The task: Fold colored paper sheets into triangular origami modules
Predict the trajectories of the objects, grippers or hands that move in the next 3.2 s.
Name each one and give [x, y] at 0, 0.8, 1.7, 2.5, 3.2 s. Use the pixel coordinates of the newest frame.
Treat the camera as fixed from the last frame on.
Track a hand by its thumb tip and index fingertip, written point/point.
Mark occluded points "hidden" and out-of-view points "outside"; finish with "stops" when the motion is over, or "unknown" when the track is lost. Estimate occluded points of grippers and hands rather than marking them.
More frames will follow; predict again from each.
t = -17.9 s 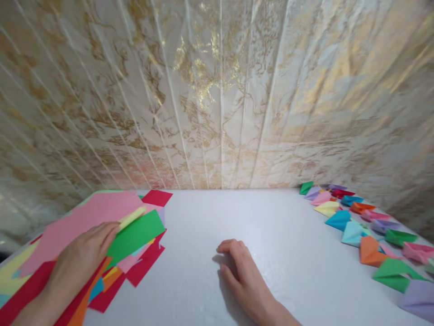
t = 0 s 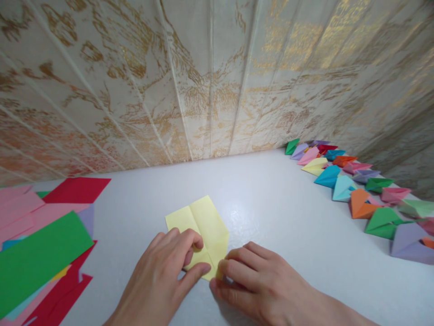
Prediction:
left hand: [200, 260]/[197, 256] [203, 260]/[196, 267] [188, 276]/[198, 269] [190, 269]/[201, 274] [183, 260]/[190, 270]
right hand: [223, 293]/[216, 289] [221, 301]/[207, 285] [241, 263]/[213, 262] [222, 269]/[214, 256] [220, 246]/[219, 254]

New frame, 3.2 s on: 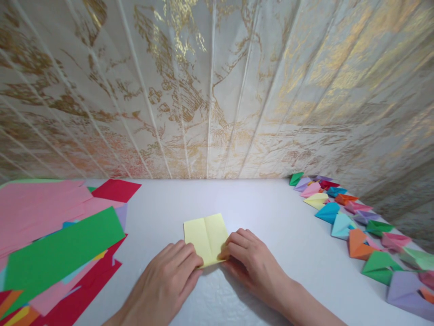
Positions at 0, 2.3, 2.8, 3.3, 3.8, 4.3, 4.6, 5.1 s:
pale yellow paper sheet: [208, 242] [216, 232] [213, 231] [211, 220] [216, 226] [215, 223] stops
right hand: [225, 258]/[224, 265] [258, 241]/[230, 234] [239, 239]/[218, 241] [236, 248]/[216, 243] [238, 256]/[221, 243] [226, 243]/[229, 248] stops

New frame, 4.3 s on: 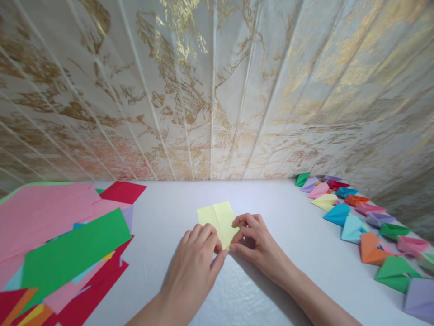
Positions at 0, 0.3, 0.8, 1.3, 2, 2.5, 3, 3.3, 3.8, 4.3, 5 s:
pale yellow paper sheet: [219, 225] [219, 223] [220, 222] [220, 222] [220, 221] [224, 223] [222, 215] [228, 225] [229, 243] [225, 241] [224, 240]
left hand: [220, 250]/[219, 257] [218, 244]/[218, 253] [216, 245]/[218, 252] [218, 245]/[221, 247] [226, 250]/[227, 244] [229, 243]/[230, 245] [218, 213]/[218, 217] [204, 228]/[201, 224] [196, 283]/[224, 270] [196, 285]/[220, 273] [210, 282]/[222, 268]
right hand: [231, 245]/[233, 250] [230, 241]/[234, 247] [231, 242]/[234, 247] [232, 244]/[232, 239] [246, 244]/[232, 236] [238, 236]/[239, 239] [257, 227]/[251, 214] [224, 264]/[212, 246] [235, 276]/[223, 278] [232, 254]/[236, 259] [233, 250]/[238, 257]

